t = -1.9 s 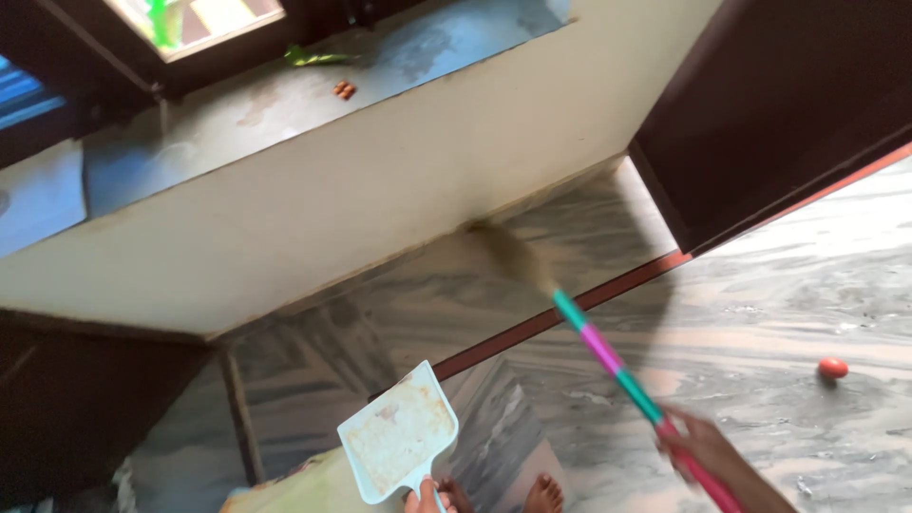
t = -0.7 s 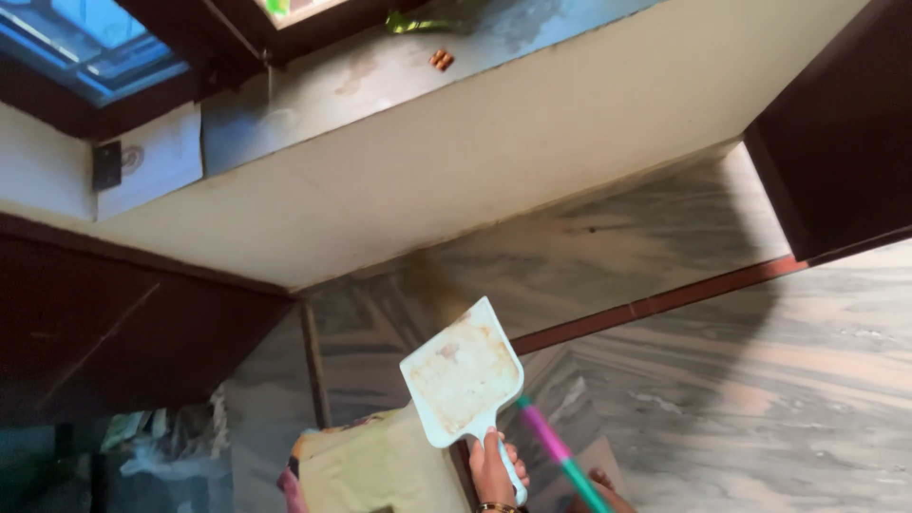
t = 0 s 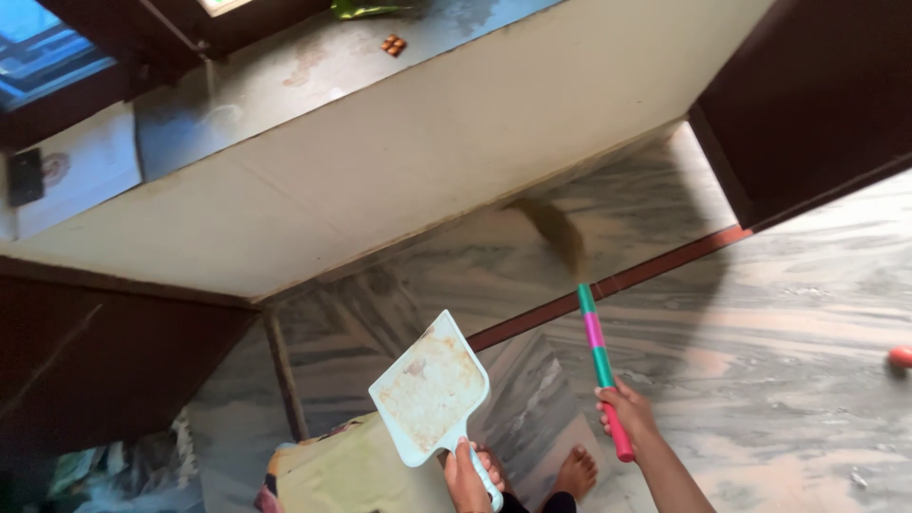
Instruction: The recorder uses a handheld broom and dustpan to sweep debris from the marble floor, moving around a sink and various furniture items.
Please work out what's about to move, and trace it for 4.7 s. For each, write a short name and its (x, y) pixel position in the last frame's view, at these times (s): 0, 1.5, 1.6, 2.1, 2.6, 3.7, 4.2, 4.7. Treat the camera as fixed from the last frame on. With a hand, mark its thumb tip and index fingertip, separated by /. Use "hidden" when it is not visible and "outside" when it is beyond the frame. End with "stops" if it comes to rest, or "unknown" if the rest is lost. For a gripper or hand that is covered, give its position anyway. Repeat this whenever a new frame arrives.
grass broom with green and pink handle: (589, 306) (651, 440) (710, 426) outside (628, 390) (664, 248) (724, 321) (655, 434)
pale mint plastic dustpan: (430, 392) (537, 358) (546, 354) (586, 366) (581, 332) (561, 231) (561, 233) (652, 270)
left hand: (459, 438)/(474, 445) (553, 418)/(561, 433) (559, 413)/(566, 429) (594, 421)/(598, 439) (586, 385)/(592, 399) (562, 277)/(564, 291) (556, 279)/(558, 294) (634, 315)/(630, 333)
right hand: (594, 392)/(604, 374) outside outside outside outside (627, 349)/(626, 359) (663, 394)/(657, 401) outside

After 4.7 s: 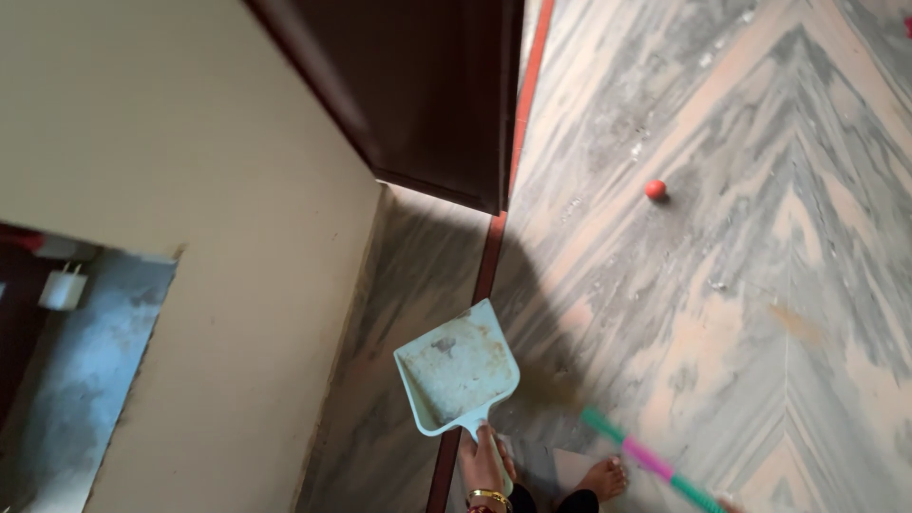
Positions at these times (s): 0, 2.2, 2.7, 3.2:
grass broom with green and pink handle: (598, 425) hidden hidden (680, 457)
pale mint plastic dustpan: (457, 370) (527, 293) (556, 294) (588, 305)
small red tomato: (656, 191) (656, 191) (729, 185) outside
left hand: (480, 421)/(492, 436) (514, 339)/(511, 356) (541, 340)/(535, 354) (570, 347)/(562, 364)

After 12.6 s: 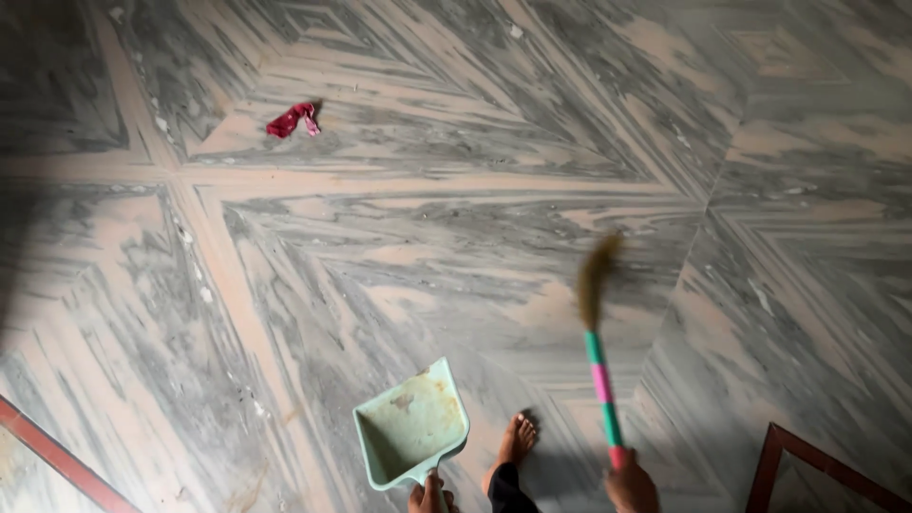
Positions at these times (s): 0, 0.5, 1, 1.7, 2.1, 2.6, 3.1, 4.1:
grass broom with green and pink handle: (594, 349) (486, 368) (639, 336) (457, 362) (490, 298) (523, 233) (429, 305) (454, 206)
pale mint plastic dustpan: (412, 427) (426, 359) (438, 351) (422, 318) (446, 329) (437, 272) (409, 246) (404, 259)
left hand: (431, 469)/(439, 477) (448, 400)/(458, 413) (458, 391)/(467, 404) (444, 358)/(452, 372) (461, 365)/(467, 380) (452, 309)/(459, 321) (434, 286)/(440, 297) (426, 290)/(435, 302)
right hand: (599, 488)/(616, 460) (592, 456)/(599, 422) (628, 445)/(647, 441) (570, 418)/(561, 396) unknown

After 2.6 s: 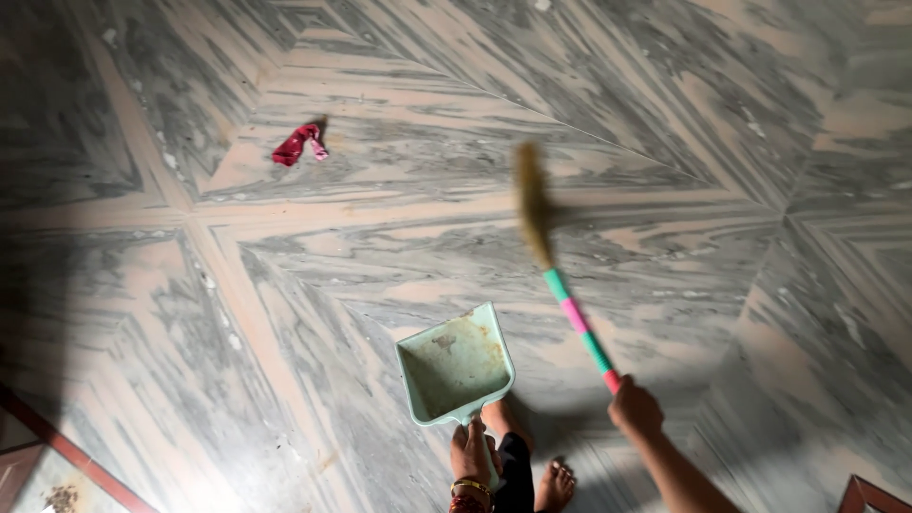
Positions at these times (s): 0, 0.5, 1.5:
grass broom with green and pink handle: (556, 285) (451, 390) (474, 264)
pale mint plastic dustpan: (456, 366) (421, 344) (418, 351)
left hand: (473, 415)/(482, 427) (451, 394)/(459, 405) (443, 393)/(455, 404)
right hand: (618, 395)/(627, 388) (567, 473)/(570, 439) (563, 331)/(563, 334)

